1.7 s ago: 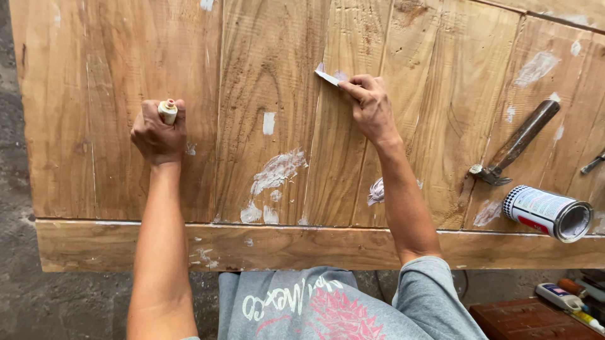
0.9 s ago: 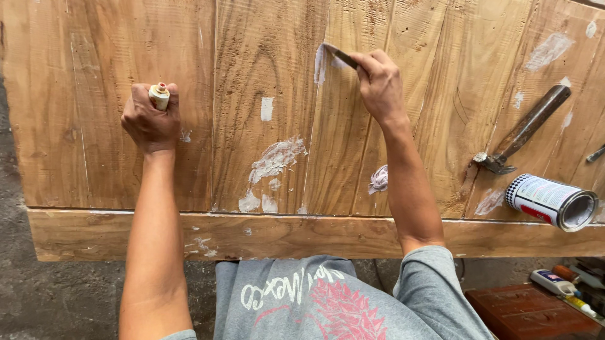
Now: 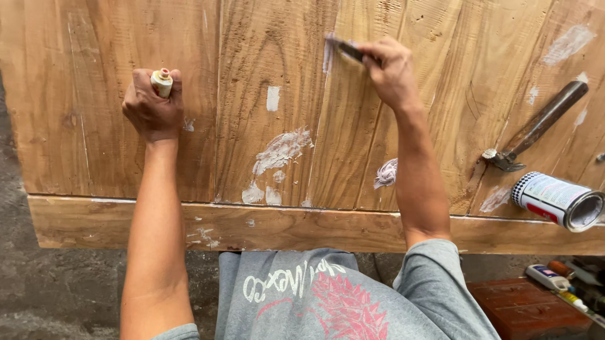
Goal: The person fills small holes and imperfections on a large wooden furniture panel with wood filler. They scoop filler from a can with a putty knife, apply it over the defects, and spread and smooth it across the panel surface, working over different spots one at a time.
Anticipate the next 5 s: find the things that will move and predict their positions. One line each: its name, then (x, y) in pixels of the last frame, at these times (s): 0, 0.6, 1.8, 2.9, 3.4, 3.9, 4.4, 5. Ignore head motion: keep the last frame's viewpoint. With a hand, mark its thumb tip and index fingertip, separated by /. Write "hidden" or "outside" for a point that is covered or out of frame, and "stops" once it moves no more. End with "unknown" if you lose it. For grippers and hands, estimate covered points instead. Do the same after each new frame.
small metal putty knife: (354, 52) (339, 94) (305, 101) (308, 96) (304, 105) (301, 91) (300, 91) (299, 84)
right hand: (365, 56)/(357, 52) (350, 97)/(344, 89) (314, 118)/(308, 103) (318, 113)/(310, 101) (314, 116)/(307, 104) (313, 104)/(304, 93) (313, 107)/(302, 93) (313, 103)/(304, 87)

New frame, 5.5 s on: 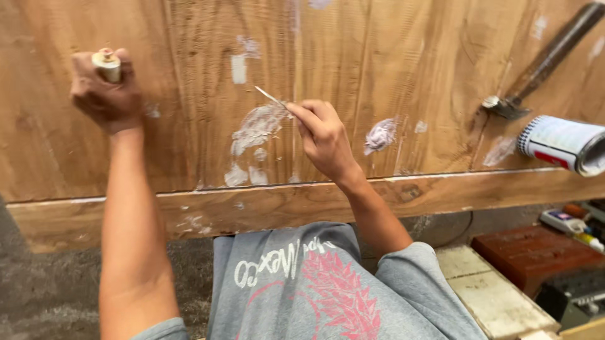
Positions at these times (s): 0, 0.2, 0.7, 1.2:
small metal putty knife: (284, 105) (338, 138) (383, 167) (360, 167)
left hand: (119, 51)/(101, 58) (116, 53)/(97, 60) (107, 44)/(105, 74) (115, 49)/(78, 47)
right hand: (301, 122)/(292, 108) (349, 155)/(345, 140) (385, 185)/(387, 171) (366, 171)/(364, 158)

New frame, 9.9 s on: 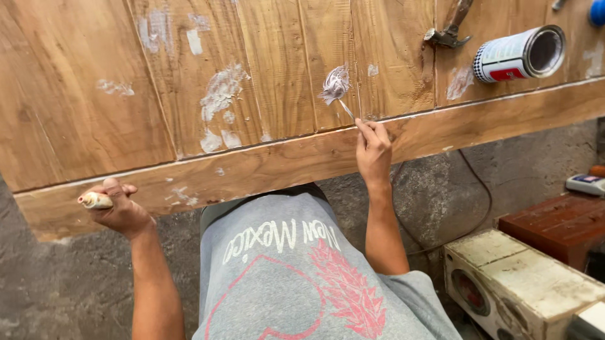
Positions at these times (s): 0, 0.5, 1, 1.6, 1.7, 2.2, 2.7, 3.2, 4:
small metal putty knife: (354, 118) (352, 108) (344, 121) (364, 32) outside outside outside outside outside
small cream tube with red nozzle: (98, 200) (149, 203) (188, 149) (200, 1) outside outside outside stops
left hand: (104, 174)/(106, 185) (150, 189)/(154, 191) (204, 132)/(196, 138) outside outside outside outside stops
right hand: (361, 132)/(359, 118) (361, 118)/(356, 106) (353, 125)/(346, 112) (372, 41)/(372, 32) (367, 11)/(367, 1) outside outside outside outside

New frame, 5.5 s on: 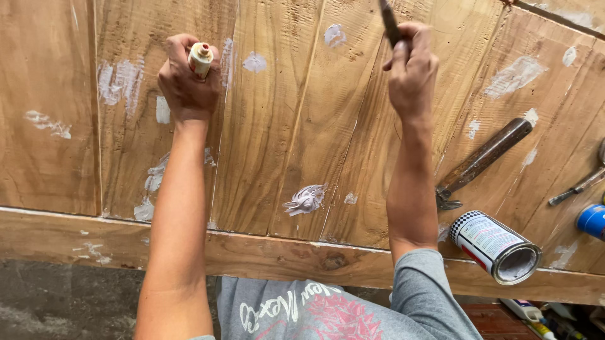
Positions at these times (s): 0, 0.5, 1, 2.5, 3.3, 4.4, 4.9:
small metal putty knife: (391, 28) (389, 23) (372, 44) (398, 2) (397, 3) (388, 14) outside
right hand: (403, 41)/(397, 31) (405, 27)/(398, 18) (379, 58)/(377, 40) (406, 27)/(402, 10) (409, 28)/(402, 9) (403, 28)/(398, 20) (407, 9)/outside

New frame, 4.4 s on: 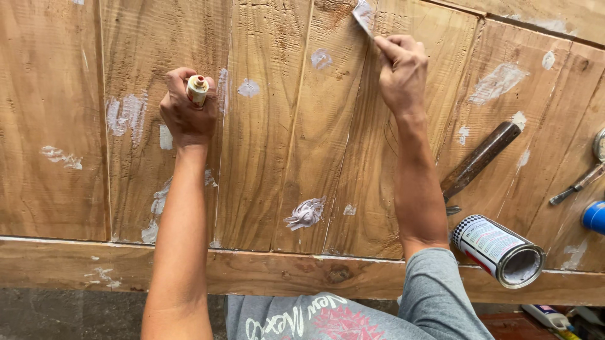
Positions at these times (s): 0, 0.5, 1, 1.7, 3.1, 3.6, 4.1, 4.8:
small metal putty knife: (372, 35) (376, 12) (367, 15) (354, 27) (329, 231) (328, 233) (331, 220) (356, 15)
right hand: (386, 47)/(382, 39) (389, 29)/(382, 18) (381, 34)/(372, 20) (363, 48)/(357, 34) (346, 245)/(334, 232) (348, 248)/(332, 234) (344, 224)/(335, 214) (366, 32)/(359, 15)

